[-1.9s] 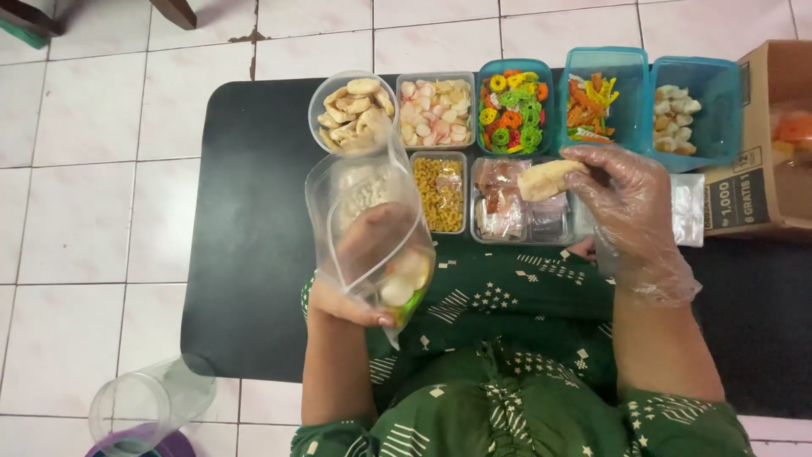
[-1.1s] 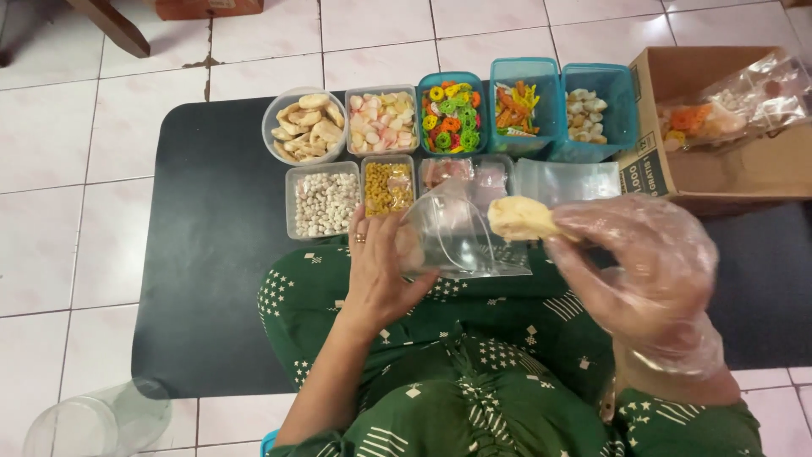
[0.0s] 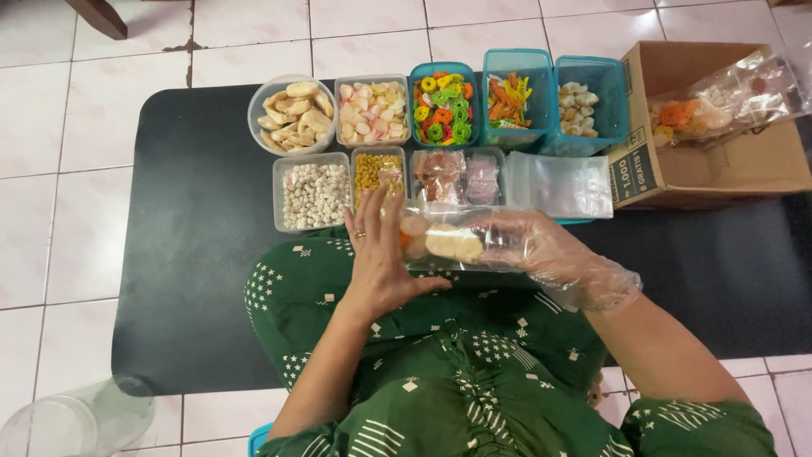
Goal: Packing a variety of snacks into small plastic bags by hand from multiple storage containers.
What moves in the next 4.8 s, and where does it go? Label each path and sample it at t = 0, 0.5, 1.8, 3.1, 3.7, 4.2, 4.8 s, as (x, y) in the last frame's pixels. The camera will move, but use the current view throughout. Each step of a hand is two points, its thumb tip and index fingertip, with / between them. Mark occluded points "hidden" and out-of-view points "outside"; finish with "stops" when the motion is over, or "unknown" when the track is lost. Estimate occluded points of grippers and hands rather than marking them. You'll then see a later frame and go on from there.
large beige oblong cracker: (453, 244) (460, 226) (453, 219) stops
left hand: (448, 279)/(400, 192) (416, 235)/(406, 210) (432, 246)/(428, 225) (442, 254)/(441, 239) (436, 247)/(441, 235) stops
right hand: (479, 263)/(461, 229) (489, 237)/(475, 215) (487, 252)/(476, 214) (482, 251)/(463, 252) (469, 241)/(478, 252) (492, 226)/(478, 229) (499, 217)/(479, 219)

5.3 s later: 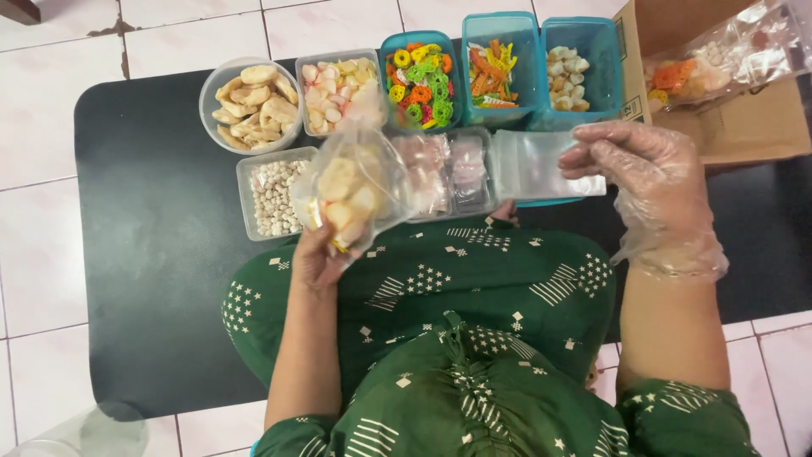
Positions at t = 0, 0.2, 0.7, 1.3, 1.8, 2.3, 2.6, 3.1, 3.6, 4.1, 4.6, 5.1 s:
clear zip pouch of mixed snacks: (351, 184) (293, 167) (290, 161) (324, 166) (328, 166) (321, 166) (322, 164) (333, 171) (342, 180) (342, 181) (343, 185) (352, 191)
large beige oblong cracker: (339, 179) (267, 169) (266, 164) (296, 165) (301, 167) (296, 165) (295, 163) (305, 166) (316, 172) (323, 172) (328, 176) (338, 181)
small packet of yellow macaroni: hidden hidden hidden hidden hidden hidden hidden (421, 152) (389, 142) (377, 171) (351, 192) (352, 199)
left hand: (329, 228)/(343, 195) (264, 216)/(271, 188) (265, 212)/(268, 195) (293, 216)/(292, 198) (297, 214)/(297, 199) (292, 211)/(293, 196) (291, 210)/(293, 193) (300, 214)/(298, 197) (309, 217)/(305, 196) (314, 220)/(306, 196) (321, 221)/(313, 198) (327, 224)/(318, 195)
right hand: (598, 152)/(586, 138) (544, 161)/(537, 151) (388, 196)/(385, 187) (344, 189)/(343, 171) (346, 193)/(351, 178) (360, 183)/(368, 175) (364, 199)/(371, 191) (422, 140)/(431, 133) (397, 127)/(413, 130) (387, 166)/(381, 135) (364, 182)/(357, 177) (368, 189)/(357, 180)

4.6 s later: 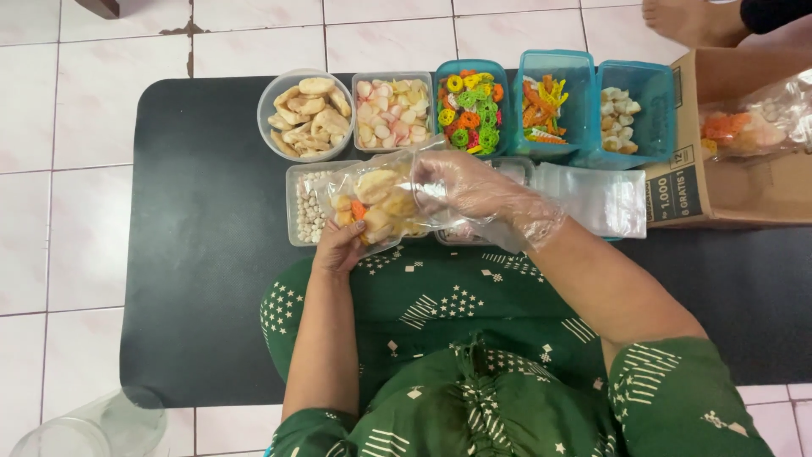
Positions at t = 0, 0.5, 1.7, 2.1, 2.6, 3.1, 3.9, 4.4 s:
clear zip pouch of mixed snacks: (393, 196) (399, 203) (285, 203) (318, 200) (337, 191) (327, 190) (400, 213) (463, 253)
large beige oblong cracker: (377, 185) (384, 192) (260, 207) (291, 204) (309, 194) (304, 193) (377, 206) (447, 237)
small packet of yellow macaroni: (403, 203) (404, 210) (299, 226) (326, 224) (342, 217) (335, 215) (396, 233) (459, 272)
small packet of white puffed balls: hidden hidden hidden hidden hidden hidden (535, 184) (526, 263)
left hand: (366, 228)/(360, 205) (368, 231)/(362, 203) (265, 250)/(258, 216) (289, 249)/(280, 217) (302, 243)/(290, 212) (298, 240)/(284, 209) (357, 247)/(348, 223) (420, 274)/(415, 242)
right hand: (417, 195)/(410, 189) (421, 202)/(411, 193) (395, 188)/(387, 175) (352, 211)/(352, 195) (343, 192)/(348, 188) (357, 171)/(348, 185) (546, 195)/(551, 169) (532, 268)/(538, 259)

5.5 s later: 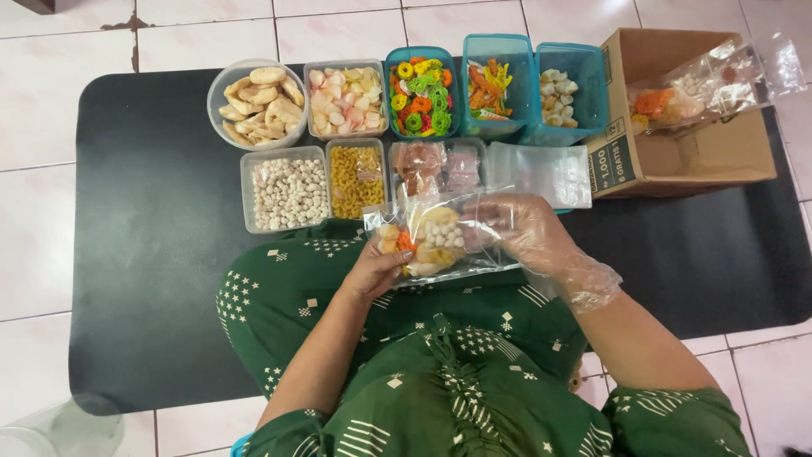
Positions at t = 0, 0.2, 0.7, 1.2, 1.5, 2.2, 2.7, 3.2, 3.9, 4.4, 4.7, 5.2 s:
clear zip pouch of mixed snacks: (441, 236) (441, 236) (440, 231) (436, 230) (415, 209) (374, 191) (383, 196) (407, 208) (419, 231) (421, 229) (420, 233) (405, 213)
large beige oblong cracker: (436, 217) (436, 214) (426, 209) (422, 211) (387, 198) (352, 181) (358, 187) (385, 197) (409, 211) (410, 208) (411, 210) (381, 196)
small packet of yellow macaroni: (438, 255) (436, 254) (429, 252) (430, 251) (401, 238) (370, 222) (378, 226) (396, 239) hidden hidden hidden hidden
small packet of white puffed balls: (443, 234) (442, 232) (430, 228) (426, 226) (396, 216) (361, 201) (368, 205) (393, 216) (405, 229) (408, 228) (409, 229) (380, 212)
small sachet of red chili seasoning: hidden hidden hidden hidden hidden hidden hidden (494, 180) (427, 240) (427, 240) (426, 241) (395, 230)
left hand: (418, 254)/(410, 227) (414, 254)/(406, 230) (403, 251)/(402, 227) (408, 253)/(404, 229) (374, 239)/(373, 215) (340, 225)/(339, 202) (345, 233)/(343, 210) (366, 239)/(358, 209) (391, 248)/(384, 224) (393, 245)/(388, 223) (395, 247)/(387, 225) (365, 236)/(359, 207)
right hand: (473, 231)/(470, 204) (465, 226)/(465, 205) (485, 217)/(468, 190) (471, 226)/(442, 212) (512, 174)/(498, 160) (426, 185)/(429, 182) (441, 188)/(448, 186) (508, 178)/(513, 165) (439, 236)/(419, 227) (471, 248)/(457, 236) (438, 249)/(434, 237) (477, 220)/(453, 218)

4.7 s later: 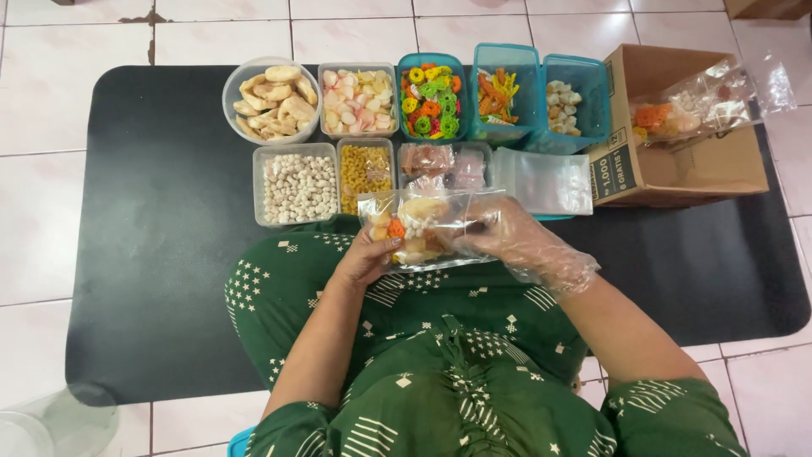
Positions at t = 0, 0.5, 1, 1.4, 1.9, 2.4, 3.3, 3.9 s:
clear zip pouch of mixed snacks: (431, 230) (416, 211) (375, 189) (387, 190) (388, 189) (392, 193) stops
large beige oblong cracker: (422, 208) (394, 192) (353, 178) (360, 184) (363, 183) stops
small packet of white puffed balls: (420, 226) (391, 208) (350, 196) (362, 203) stops
small sachet of red chili seasoning: (439, 237) (405, 227) (367, 208) (380, 214) stops
left hand: (405, 243)/(398, 221) (376, 231)/(371, 202) (334, 223)/(333, 197) (344, 226)/(342, 202) (345, 224)/(341, 205) (351, 222)/(344, 205) stops
right hand: (450, 246)/(446, 234) (492, 219)/(468, 216) (454, 206)/(448, 194) (405, 187)/(402, 170) (406, 203)/(409, 172) (509, 224)/(464, 199) (417, 202)/(425, 177) (435, 192)/(435, 195)

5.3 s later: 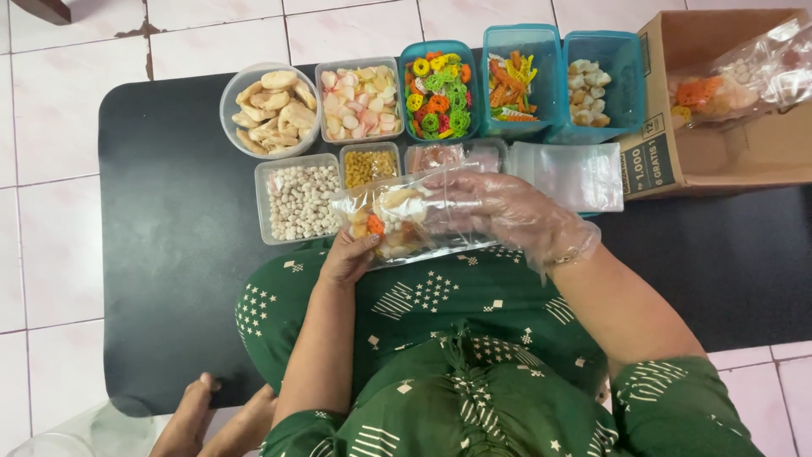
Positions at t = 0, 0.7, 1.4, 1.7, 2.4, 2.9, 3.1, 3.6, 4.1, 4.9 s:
clear zip pouch of mixed snacks: (411, 213) (416, 217) (414, 213) (415, 216) (417, 210) (420, 219) (419, 217) (437, 217) (491, 220) (479, 272)
large beige oblong cracker: (398, 201) (403, 202) (399, 198) (403, 201) (394, 197) (399, 206) (398, 205) (412, 210) hidden hidden
small sachet of red chili seasoning: (410, 236) (413, 237) (409, 234) (412, 236) (406, 234) (412, 239) (412, 238) (435, 240) hidden hidden
left hand: (379, 240)/(374, 214) (384, 240)/(377, 210) (388, 238)/(377, 209) (387, 239)/(379, 209) (381, 239)/(375, 210) (390, 240)/(383, 212) (390, 242)/(382, 213) (389, 242)/(383, 209) (303, 360)/(303, 359) (467, 325)/(453, 228)
right hand: (451, 201)/(434, 179) (442, 199)/(425, 178) (448, 213)/(425, 184) (440, 213)/(432, 198) (472, 200)/(448, 184) (455, 224)/(420, 204) (443, 222)/(421, 199) (487, 220)/(455, 217) (550, 232)/(515, 220) (529, 297)/(486, 288)

